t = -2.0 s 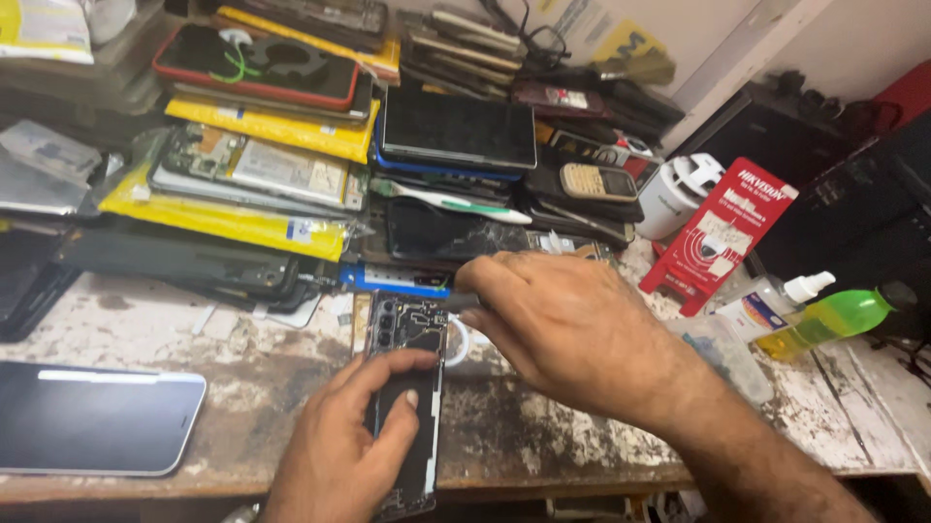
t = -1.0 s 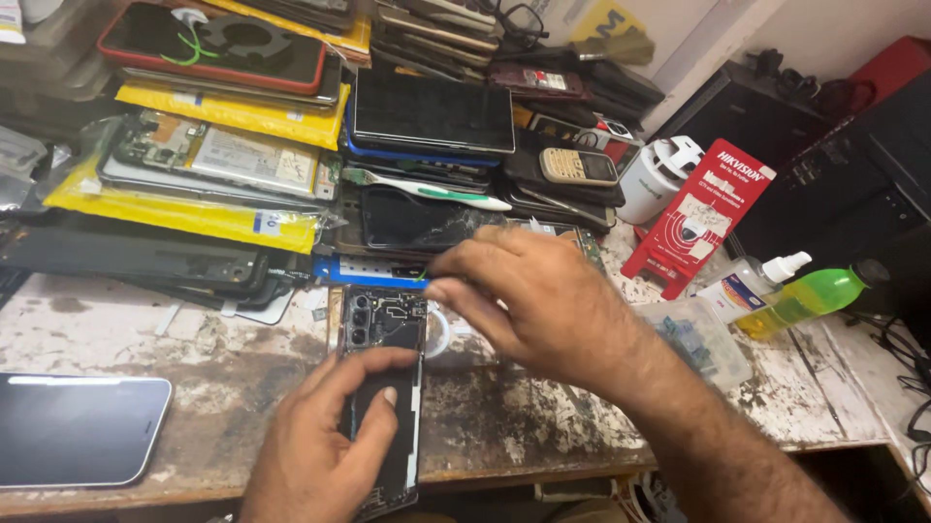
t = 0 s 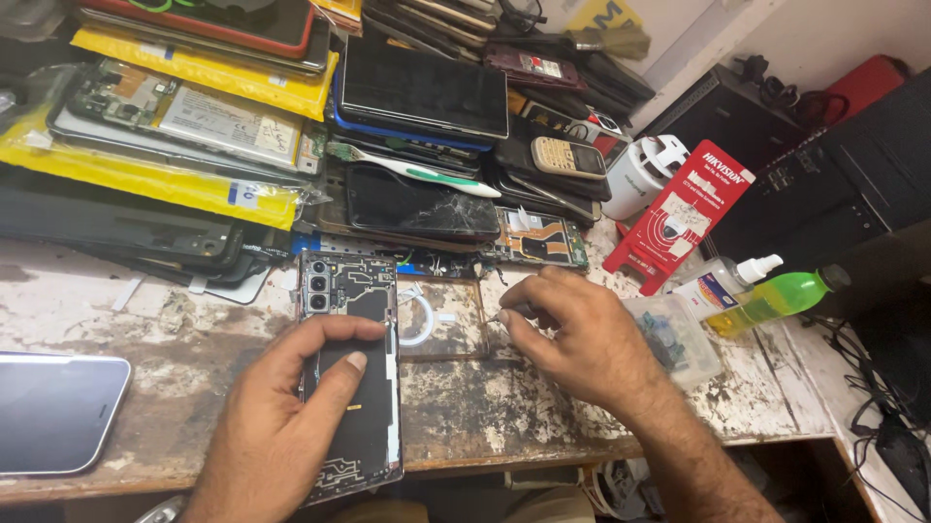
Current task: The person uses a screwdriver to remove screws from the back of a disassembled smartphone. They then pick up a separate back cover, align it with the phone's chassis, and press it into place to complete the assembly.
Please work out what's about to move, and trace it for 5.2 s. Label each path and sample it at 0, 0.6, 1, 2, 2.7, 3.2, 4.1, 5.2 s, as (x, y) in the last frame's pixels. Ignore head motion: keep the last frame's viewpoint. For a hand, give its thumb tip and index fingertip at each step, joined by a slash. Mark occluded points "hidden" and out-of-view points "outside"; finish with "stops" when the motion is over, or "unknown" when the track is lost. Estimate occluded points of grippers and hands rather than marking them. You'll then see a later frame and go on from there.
black smartphone with exposed internals: (351, 375) (372, 365) (384, 355) (388, 372) (377, 380) (378, 389) (376, 371) (378, 384)
silver precision screwdriver: (508, 317) (452, 346) (469, 332) (457, 302) (443, 300) (440, 298) (416, 282) (431, 295)
left hand: (358, 362)/(374, 336) (393, 351)/(398, 337) (399, 338)/(405, 328) (391, 364)/(335, 256) (382, 369)/(329, 251) (387, 371)/(326, 241) (384, 359)/(324, 234) (391, 370)/(324, 248)
right hand: (508, 323)/(514, 316) (463, 358)/(469, 333) (476, 350)/(483, 327) (469, 322)/(472, 299) (456, 326)/(472, 293) (460, 315)/(482, 290) (445, 295)/(427, 265) (445, 308)/(435, 268)

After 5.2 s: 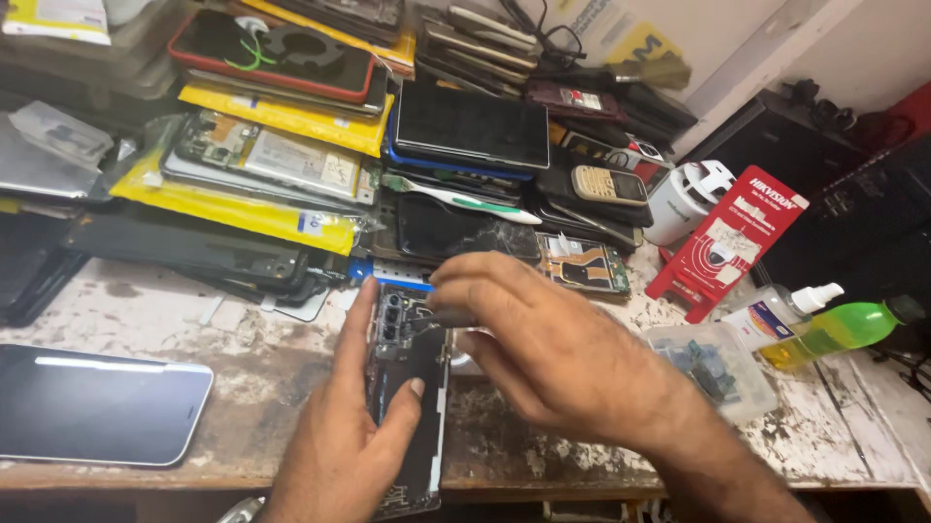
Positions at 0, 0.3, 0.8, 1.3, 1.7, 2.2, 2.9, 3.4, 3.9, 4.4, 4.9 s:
black smartphone with exposed internals: (407, 398) (408, 398) (405, 391) (422, 388) (425, 375) (402, 377) (382, 331) (378, 334) (381, 344) (384, 350) (395, 360)
silver precision screwdriver: (454, 317) (444, 319) (442, 306) (467, 304) (468, 288) (474, 293) (530, 281) (510, 288) (463, 325) (467, 333) (485, 304)
left hand: (419, 386)/(363, 272) (416, 388)/(362, 279) (414, 383)/(358, 277) (432, 374)/(371, 266) (431, 366)/(379, 264) (403, 375)/(349, 274) (384, 322)/(380, 275) (389, 319)/(399, 309) (392, 325)/(400, 316) (388, 329)/(396, 326) (392, 346)/(389, 272)
right hand: (466, 329)/(457, 293) (460, 329)/(451, 304) (449, 312)/(443, 283) (465, 317)/(458, 282) (464, 300)/(470, 272) (460, 307)/(461, 277) (524, 285)/(526, 271) (511, 296)/(516, 274) (471, 342)/(483, 313) (472, 350)/(481, 322) (488, 322)/(498, 294)

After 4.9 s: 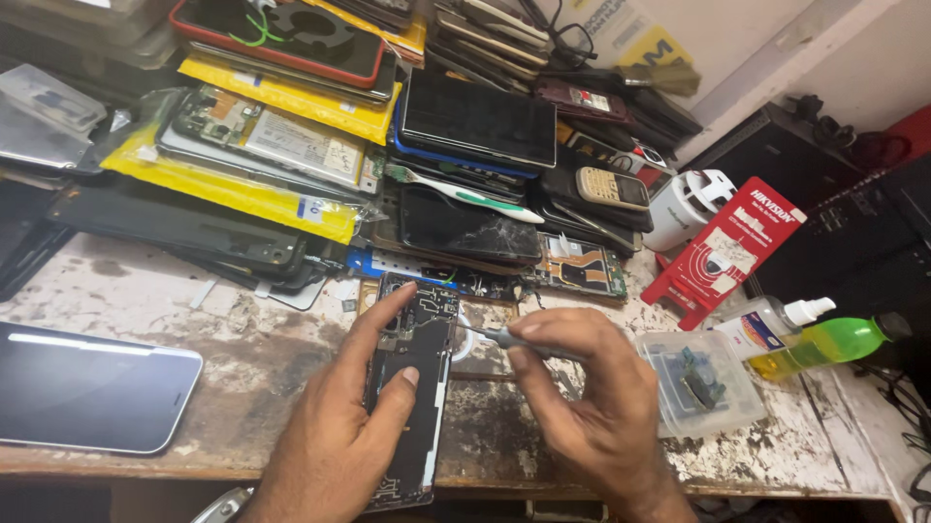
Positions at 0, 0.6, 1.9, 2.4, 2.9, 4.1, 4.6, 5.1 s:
black smartphone with exposed internals: (410, 389) (401, 393) (415, 415) (415, 415) (426, 424) (378, 393) (390, 398) (398, 398)
silver precision screwdriver: (515, 340) (473, 329) (493, 336) (490, 337) (495, 347) (549, 319) (495, 386) (498, 397)
left hand: (409, 374)/(407, 293) (404, 378)/(405, 294) (418, 392)/(416, 300) (420, 394)/(416, 301) (429, 413)/(422, 320) (376, 375)/(382, 311) (412, 383)/(417, 360) (415, 377)/(420, 367)
right hand: (515, 358)/(531, 333) (475, 345)/(482, 321) (510, 342)/(499, 301) (501, 358)/(488, 320) (493, 355)/(494, 326) (543, 325)/(549, 305) (498, 409)/(523, 379) (498, 418)/(522, 390)

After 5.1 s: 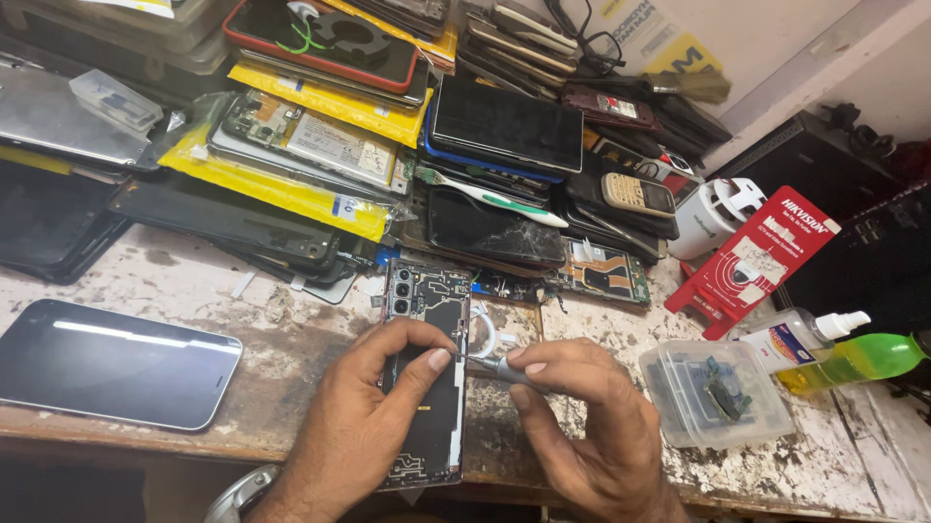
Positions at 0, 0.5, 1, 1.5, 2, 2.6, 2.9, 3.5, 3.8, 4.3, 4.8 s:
black smartphone with exposed internals: (423, 375) (426, 374) (432, 383) (430, 385) (422, 385) (433, 382) (437, 385) (468, 400) (473, 392) (467, 331) (445, 286)
silver precision screwdriver: (518, 373) (522, 374) (550, 343) (525, 330) (507, 312) (520, 311) (524, 314) (569, 340) (658, 300) (629, 292) (580, 252)
left hand: (440, 355)/(444, 348) (444, 358)/(448, 348) (441, 373)/(445, 317) (440, 376)/(446, 315) (431, 376)/(439, 316) (440, 374)/(448, 309) (442, 372)/(447, 312) (479, 393)/(483, 328) (484, 377)/(482, 312) (474, 328)/(465, 273) (455, 276)/(454, 245)
right hand: (517, 395)/(542, 366) (521, 397)/(545, 370) (548, 368)/(570, 337) (529, 353)/(539, 328) (521, 329)/(512, 295) (533, 324)/(529, 296) (533, 318)/(527, 302) (571, 359)/(565, 325) (651, 308)/(663, 284) (625, 299)/(628, 285) (582, 260)/(581, 243)

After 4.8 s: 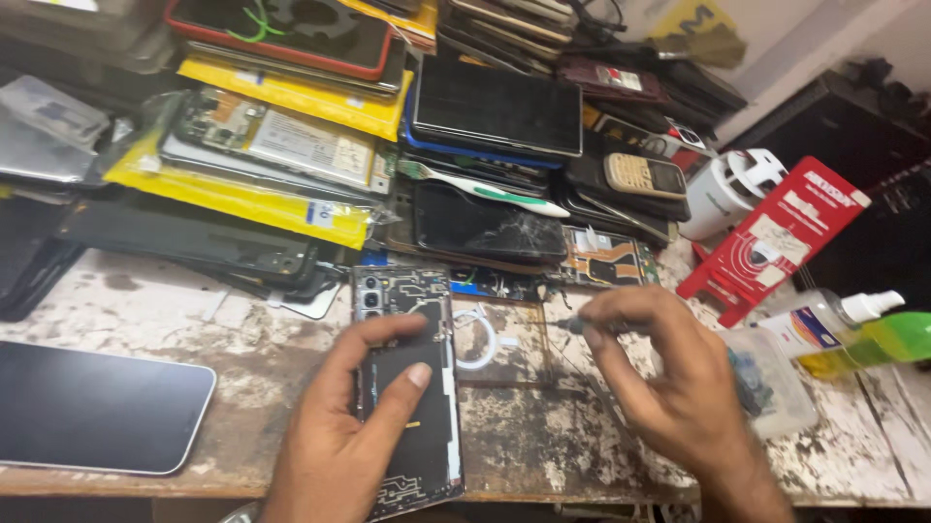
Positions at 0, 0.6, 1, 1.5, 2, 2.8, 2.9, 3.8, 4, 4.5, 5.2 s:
black smartphone with exposed internals: (409, 386) (419, 408) (421, 407) (425, 418) (429, 430) (411, 459) (406, 458) (405, 448) (398, 446) (393, 465) (383, 483)
silver precision screwdriver: (591, 325) (525, 399) (525, 399) (525, 410) (581, 386) (482, 401) (476, 397) (468, 363) (442, 352) (427, 371) (369, 368)
left hand: (420, 373)/(420, 323) (439, 391)/(448, 380) (439, 388)/(450, 374) (442, 401)/(455, 373) (429, 409)/(369, 294) (400, 447)/(377, 351) (397, 445)/(372, 348) (395, 437)/(372, 343) (393, 429)/(370, 338) (393, 440)/(359, 344) (379, 459)/(356, 370)
right hand: (594, 334)/(592, 314) (532, 419)/(557, 401) (532, 422)/(557, 404) (537, 433)/(562, 416) (594, 409)/(629, 394) (494, 429)/(510, 415) (489, 425)/(504, 411) (486, 394)/(500, 373) (463, 386)/(471, 363) (443, 399)/(424, 355) (382, 383)/(365, 342)

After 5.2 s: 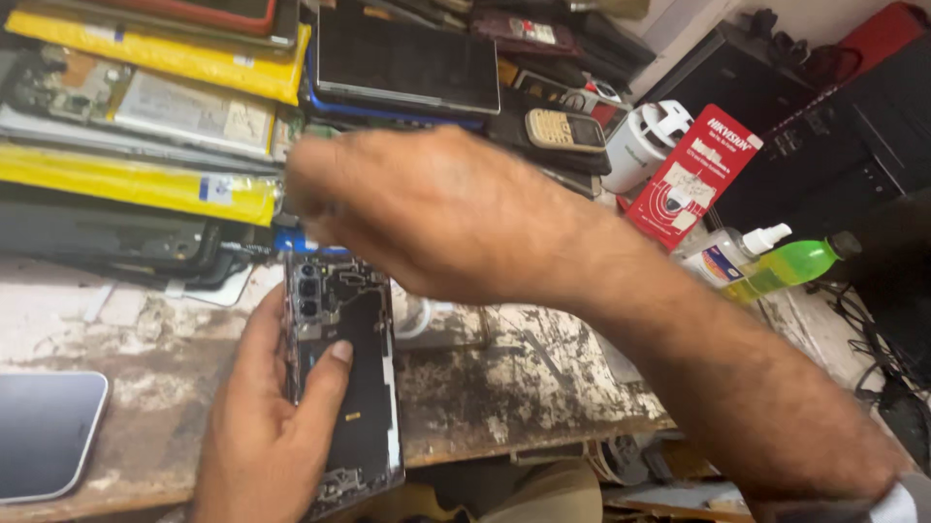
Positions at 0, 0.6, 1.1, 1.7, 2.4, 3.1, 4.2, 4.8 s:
black smartphone with exposed internals: (345, 375) (348, 383) (372, 378) (403, 411) (405, 379) (491, 340) (542, 301) (535, 310)
silver precision screwdriver: (317, 232) (307, 235) (387, 239) (421, 286) (643, 340) (639, 298) (622, 292) (618, 302)
left hand: (339, 352)/(308, 283) (345, 359)/(304, 289) (369, 357)/(325, 281) (400, 390)/(361, 307) (396, 368)/(363, 289) (499, 325)/(494, 308) (553, 287)/(553, 284) (542, 293)/(543, 293)
right hand: (330, 248)/(311, 207) (329, 232)/(318, 205) (379, 258)/(361, 218) (433, 304)/(423, 268) (640, 342)/(655, 320) (635, 306)/(648, 281) (619, 308)/(650, 283) (614, 319)/(644, 294)

